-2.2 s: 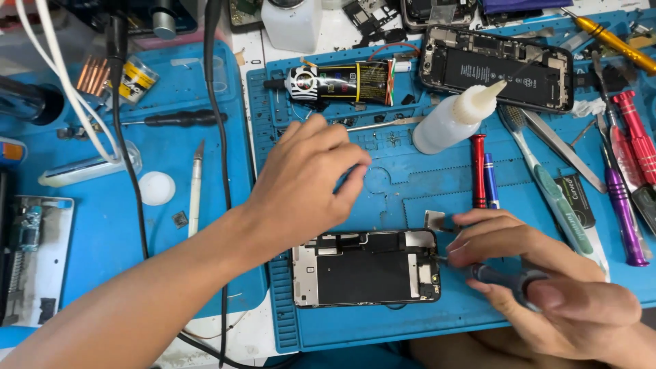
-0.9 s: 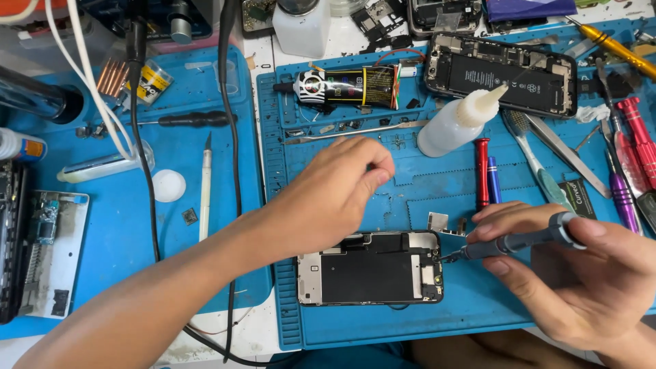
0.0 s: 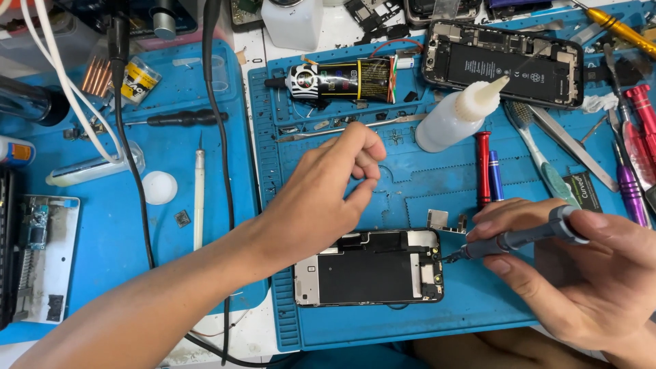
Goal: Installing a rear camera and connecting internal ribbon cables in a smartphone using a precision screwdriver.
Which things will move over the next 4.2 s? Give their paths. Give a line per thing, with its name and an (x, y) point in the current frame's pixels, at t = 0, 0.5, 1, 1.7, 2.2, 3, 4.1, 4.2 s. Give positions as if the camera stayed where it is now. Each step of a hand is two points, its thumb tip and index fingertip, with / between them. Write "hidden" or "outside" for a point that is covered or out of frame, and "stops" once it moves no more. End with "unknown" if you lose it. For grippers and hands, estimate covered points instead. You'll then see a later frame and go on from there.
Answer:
gray precision screwdriver: (512, 240) (510, 238) (510, 237) (548, 239) (532, 250) (519, 262) (512, 256) (512, 256)
left hand: (372, 186)/(380, 166) (370, 186)/(381, 164) (369, 185)/(385, 164) (403, 242)/(434, 214) (400, 239)/(434, 210) (397, 237)/(431, 200) (393, 239)/(428, 200) (392, 241)/(429, 200)
right hand: (499, 267)/(578, 215) (498, 268)/(569, 213) (499, 266)/(573, 212) (527, 248)/(526, 235) (516, 266)/(636, 225) (512, 275)/(489, 237) (531, 266)/(496, 232) (522, 269)/(499, 232)

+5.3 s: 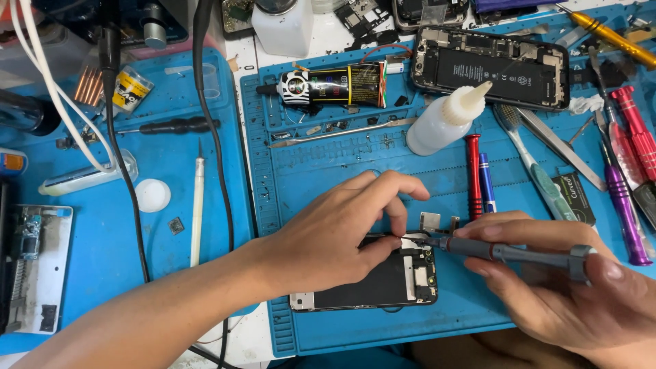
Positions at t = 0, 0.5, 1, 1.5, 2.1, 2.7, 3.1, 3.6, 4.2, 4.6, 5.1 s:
gray precision screwdriver: (505, 252) (529, 244) (532, 237) (534, 233) (542, 236) (547, 234) (552, 235) (550, 237) (555, 237) (550, 233) (550, 230)
phone display assembly: (364, 272) (364, 272) (364, 272) (364, 272) (364, 272) (364, 272) (364, 272) (364, 272) (364, 276) (365, 259) (365, 256)
small silver shield bracket: (437, 223) (437, 223) (437, 223) (437, 223) (445, 223) (446, 211) (445, 199) (447, 195) stops
left hand: (393, 243)/(426, 204) (399, 276)/(427, 223) (397, 246)/(409, 239) (392, 248)/(398, 241) (423, 291)/(429, 214) (426, 301)/(450, 207) (426, 300)/(435, 218) (433, 288)/(428, 183) (402, 320)/(439, 219) (412, 285)/(423, 200) (419, 246)/(419, 238)
right hand: (491, 275)/(508, 227) (507, 254)/(626, 246) (515, 242)/(632, 238) (512, 239)/(621, 221) (519, 244)/(628, 230) (529, 244)/(644, 224) (531, 242)/(651, 222) (529, 246)/(652, 228) (533, 246)/outside (534, 241)/(639, 223) (526, 237)/(535, 225)

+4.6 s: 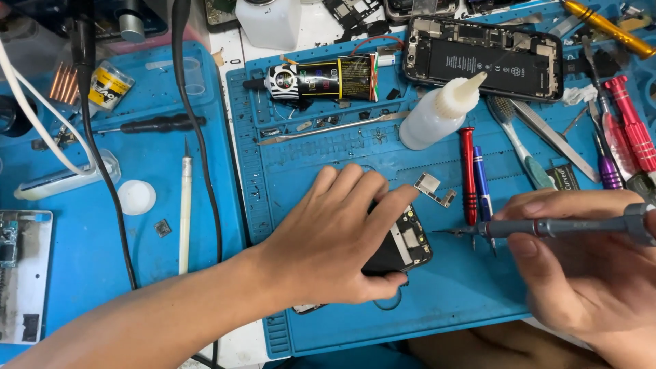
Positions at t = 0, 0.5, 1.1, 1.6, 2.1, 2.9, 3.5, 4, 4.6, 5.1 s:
gray precision screwdriver: (543, 227) (543, 223) (540, 225) (517, 248) (516, 246) (506, 239) (498, 252) (506, 253) (503, 270) (498, 261)
left hand: (405, 281)/(415, 195) (411, 241)/(411, 234) (415, 241)/(405, 239) (408, 231)/(397, 237) (413, 279)/(405, 242) (408, 285)/(421, 252) (404, 286)/(415, 250) (403, 288)/(414, 251) (401, 290)/(411, 252) (356, 162)/(355, 160)
right hand: (527, 235)/(634, 215) (519, 230)/(527, 218) (513, 230)/(524, 215) (483, 264)/(573, 220) (481, 260)/(484, 230) (473, 253)/(559, 227) (474, 286)/(481, 222) (501, 280)/(499, 222) (467, 288)/(483, 261) (477, 269)/(465, 250)

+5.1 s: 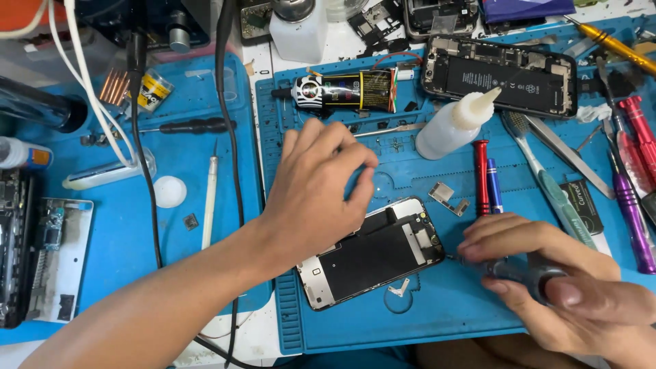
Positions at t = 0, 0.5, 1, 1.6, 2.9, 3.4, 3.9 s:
gray precision screwdriver: (507, 270) (498, 269) (522, 261) (565, 267) (540, 283) (527, 281) (512, 280)
left hand: (371, 169)/(371, 167) (378, 187)/(374, 189) (386, 217)/(384, 217) (416, 248)/(435, 229) (407, 247)/(441, 217) stops
right hand: (486, 277)/(475, 258) (524, 269)/(471, 260) (502, 269)/(491, 244) (551, 269)/(546, 239) (508, 266)/(511, 260) (503, 283)/(504, 261) (481, 290)/(478, 258)

